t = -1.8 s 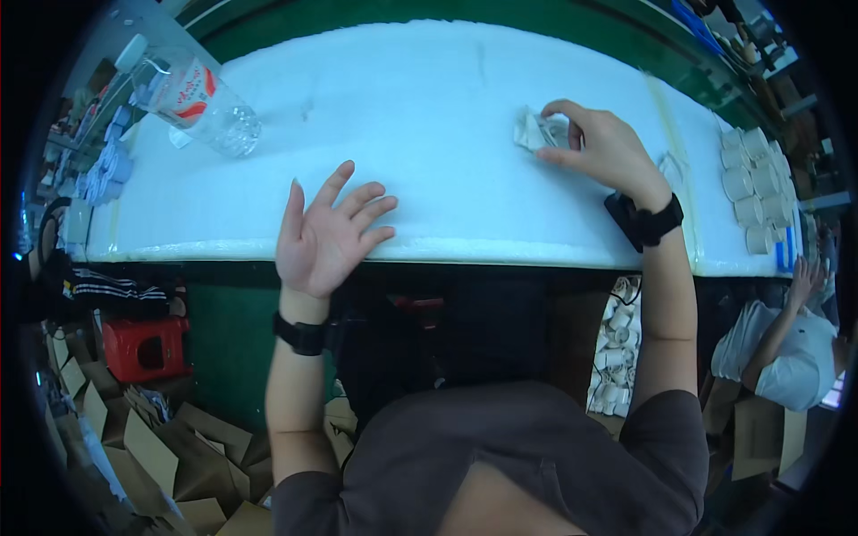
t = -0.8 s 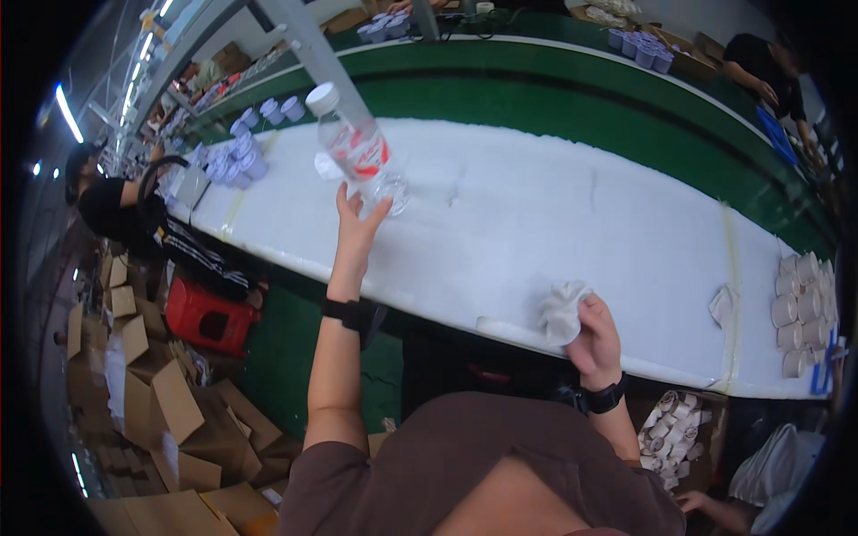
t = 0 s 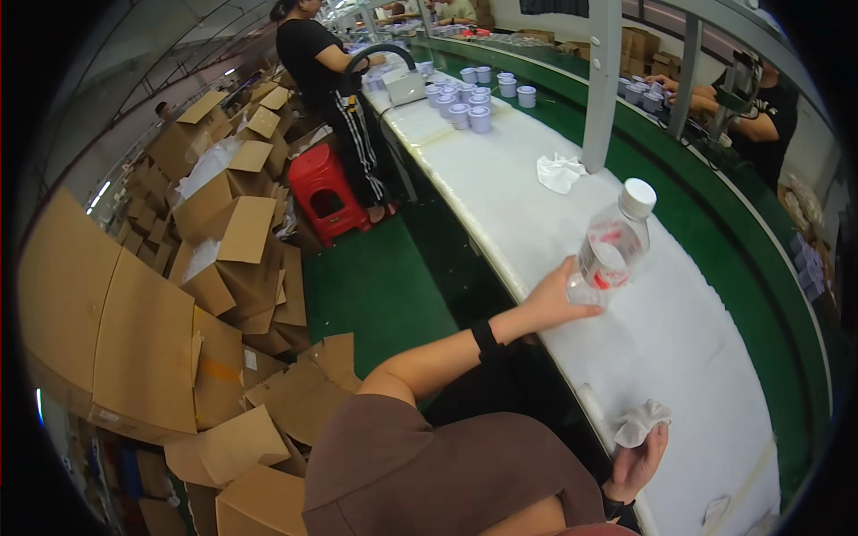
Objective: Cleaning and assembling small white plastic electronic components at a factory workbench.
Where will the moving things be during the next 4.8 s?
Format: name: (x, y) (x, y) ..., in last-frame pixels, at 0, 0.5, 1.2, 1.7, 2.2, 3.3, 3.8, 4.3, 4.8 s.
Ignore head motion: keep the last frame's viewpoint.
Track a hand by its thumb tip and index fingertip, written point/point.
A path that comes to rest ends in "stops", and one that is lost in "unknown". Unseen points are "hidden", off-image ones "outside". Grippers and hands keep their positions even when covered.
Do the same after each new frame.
white wiping cloth: (639, 422) (632, 420) (636, 417) (631, 417) (631, 419) (624, 429) (621, 428) stops
clear plastic bottle with red label: (611, 249) (597, 245) (595, 260) (593, 260) (573, 194) (581, 178) stops
lavender cylindrical housing with wire: hidden hidden hidden hidden (703, 296) (701, 297) (682, 316) stops
lavender cylindrical housing with wire: hidden hidden hidden hidden (734, 270) (734, 270) (724, 246) (711, 235) (687, 283)
left hand: (598, 311)/(584, 260) (592, 306)/(573, 267) (590, 317)/(572, 268) (592, 315)/(573, 265) (577, 253)/(554, 213) (697, 308)/(708, 288) (715, 255)/(712, 237) (704, 238)/(700, 208) (752, 265)/(741, 252)
right hand: (655, 429)/(656, 404) (649, 426)/(649, 404) (647, 421)/(643, 401) (645, 419)/(640, 403) (644, 422)/(641, 405) (629, 431)/(629, 420) (622, 436)/(621, 425) (616, 438)/(621, 423) (615, 439)/(619, 424)

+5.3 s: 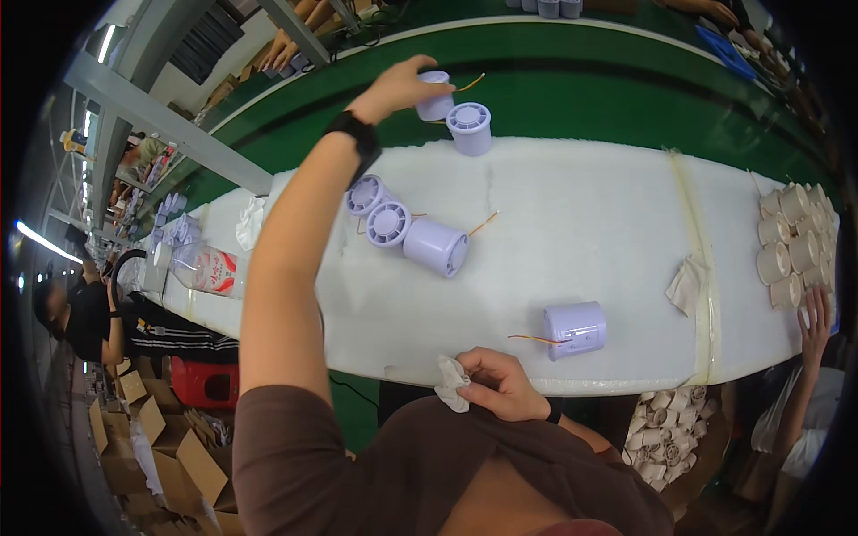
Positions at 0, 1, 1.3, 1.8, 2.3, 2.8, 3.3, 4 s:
white wiping cloth: (452, 382) (454, 379) (455, 377) (455, 361) (470, 338) (480, 347) (465, 341) (432, 375)
lavender cylindrical housing with wire: (433, 95) (422, 205) stops
lavender cylindrical housing with wire: (469, 129) (467, 121) (503, 162) (472, 229) stops
left hand: (451, 88)/(435, 67) (492, 116)/(474, 105) (506, 177)/(512, 131) (398, 283)/(388, 229) (112, 486)/(71, 366) (163, 495)/(120, 397) (175, 443)/(160, 363) (273, 288)/(232, 281)
right hand: (459, 390)/(450, 377) (458, 381)/(450, 371) (460, 378)/(452, 368) (463, 356)/(457, 346) (475, 341)/(465, 320) (481, 345)/(473, 320) (475, 339)/(467, 317) (441, 378)/(437, 355)

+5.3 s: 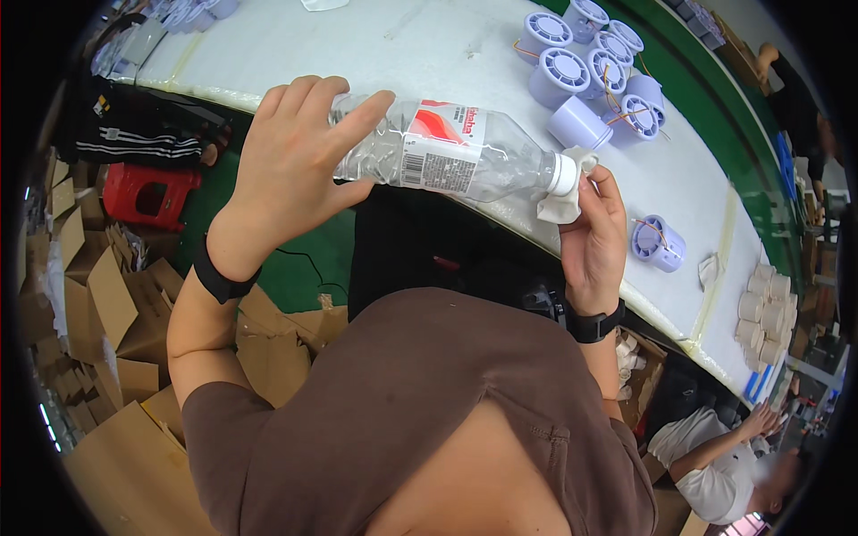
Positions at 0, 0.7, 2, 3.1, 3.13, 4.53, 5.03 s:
white wiping cloth: (564, 196) (567, 202) (592, 203) (556, 197) (554, 197) (532, 181) (515, 219)
clear plastic bottle with red label: hidden (470, 141) (323, 43) stops
right hand: (586, 178)/(578, 160) (591, 187)/(586, 182) (614, 208)/(607, 181) (580, 188)/(561, 187) (580, 189)/(561, 187) (571, 189)/(561, 166) (572, 175)/(562, 163)

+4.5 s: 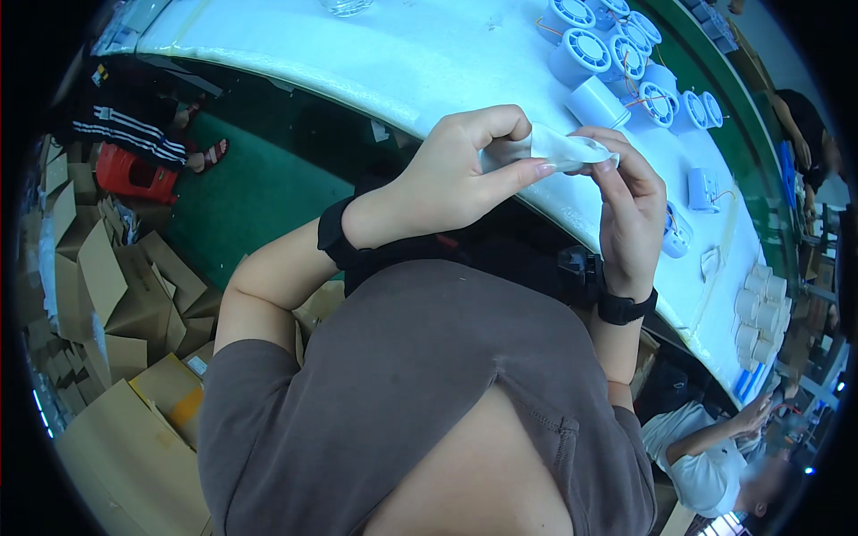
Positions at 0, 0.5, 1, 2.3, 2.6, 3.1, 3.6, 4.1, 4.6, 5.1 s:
white wiping cloth: (556, 150) (537, 187) (514, 156) (517, 163) (359, 119) (262, 139) (263, 142) (298, 146) (285, 143) (313, 139)
clear plastic bottle with red label: (346, 4) (346, 4) (346, 4) (346, 4) (346, 4) outside (369, 66) (399, 73) outside outside
left hand: (537, 167)/(523, 159) (545, 179)/(546, 192) (506, 125)/(528, 138) (508, 135)/(515, 141) (349, 91)/(368, 93) (238, 144)/(253, 125) (242, 145)/(258, 115) (275, 143)/(298, 113) (251, 148)/(272, 118) (275, 135)/(303, 107)
right hand: (595, 161)/(586, 139) (598, 147)/(586, 135) (547, 213)/(550, 189) (544, 139)/(540, 131) (392, 7)/outside (324, 7)/outside (430, 67)/(343, 24) (462, 70)/(370, 31) (413, 36)/outside outside

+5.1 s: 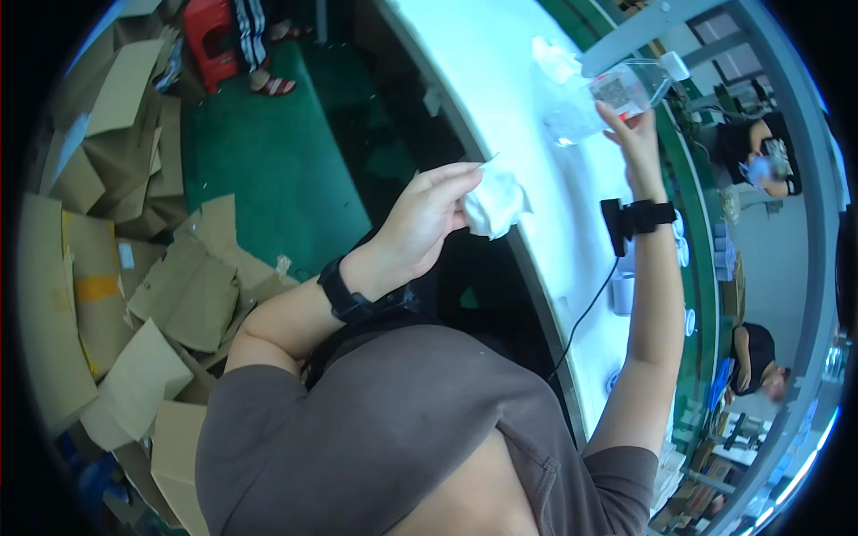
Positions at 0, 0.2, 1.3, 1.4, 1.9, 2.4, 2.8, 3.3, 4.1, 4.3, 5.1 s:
white wiping cloth: (495, 200) (522, 200) (640, 348) (593, 305) (599, 296) (624, 344) (616, 328) (587, 337) (588, 345) (647, 296) (611, 349)
clear plastic bottle with red label: (615, 96) (570, 135) stops
lavender cylindrical housing with wire: hidden hidden (597, 309) (580, 306) (577, 306) (593, 309) (603, 310) (614, 295) (625, 309) (621, 297) (605, 314)
left hand: (475, 171)/(501, 169) (506, 176)/(527, 178) (589, 332)/(611, 301) (582, 336)/(597, 301) (572, 322)/(594, 290) (588, 322)/(618, 292) (621, 308)/(608, 280) (621, 264)/(620, 261) (628, 313)/(645, 257) (639, 286)/(616, 272) (613, 351)/(632, 274)
right hand: (599, 106)/(617, 100) (618, 136)/(605, 133) (631, 357)/(637, 342) (599, 334)/(600, 316) (601, 324)/(606, 303) (633, 355)/(632, 341) (620, 350)/(634, 336) (644, 318)/(633, 296) (612, 320)/(614, 296) (643, 312)/(645, 295) (623, 305)/(608, 291)

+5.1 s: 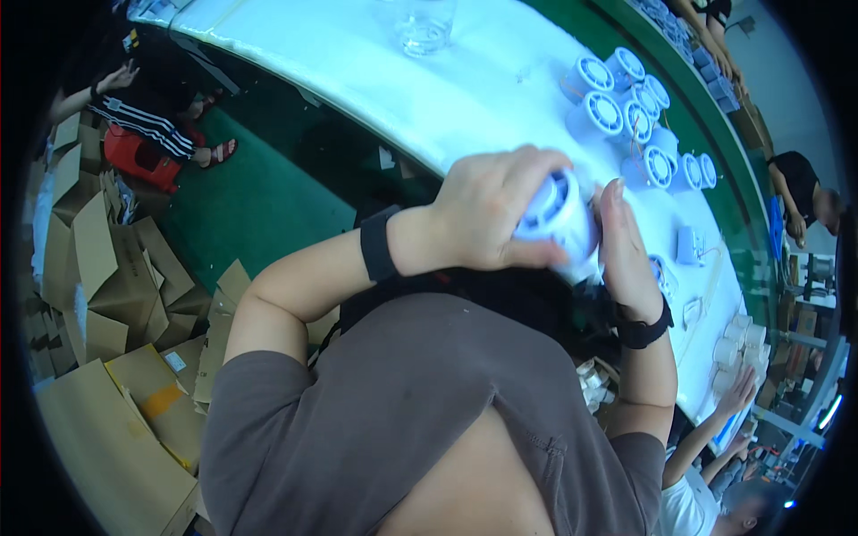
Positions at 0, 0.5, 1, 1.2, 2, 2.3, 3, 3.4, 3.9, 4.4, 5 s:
white wiping cloth: (590, 255) (616, 225) (636, 239) (612, 211) (558, 164) (542, 193) (542, 186) (579, 237) (573, 205) (583, 205) (598, 228)
lavender cylindrical housing with wire: (555, 216) (318, 11) (336, 21) stops
lavender cylindrical housing with wire: (595, 118) (595, 118) (595, 118) (595, 118) (548, 189) (541, 195) (546, 167) (559, 175) (550, 199) (553, 202) (368, 58)
left hand: (568, 265)/(562, 150) (351, 13)/outside (388, 20)/outside (571, 131)/(572, 81) (547, 208)/(566, 119) (545, 211)/(567, 124) (561, 173)/(542, 151) (536, 151)/(549, 139) (542, 148)/(549, 161) (557, 157)/(547, 175) (377, 48)/(355, 25)
right hand: (578, 193)/(558, 183) (657, 211)/(629, 201) (666, 232)/(648, 222) (649, 216)/(626, 199) (571, 197)/(564, 164) (560, 210)/(551, 180) (590, 218)/(598, 196) (636, 191)/(605, 181) (593, 215)/(580, 179) (582, 213)/(567, 196) (612, 230)/(589, 234)

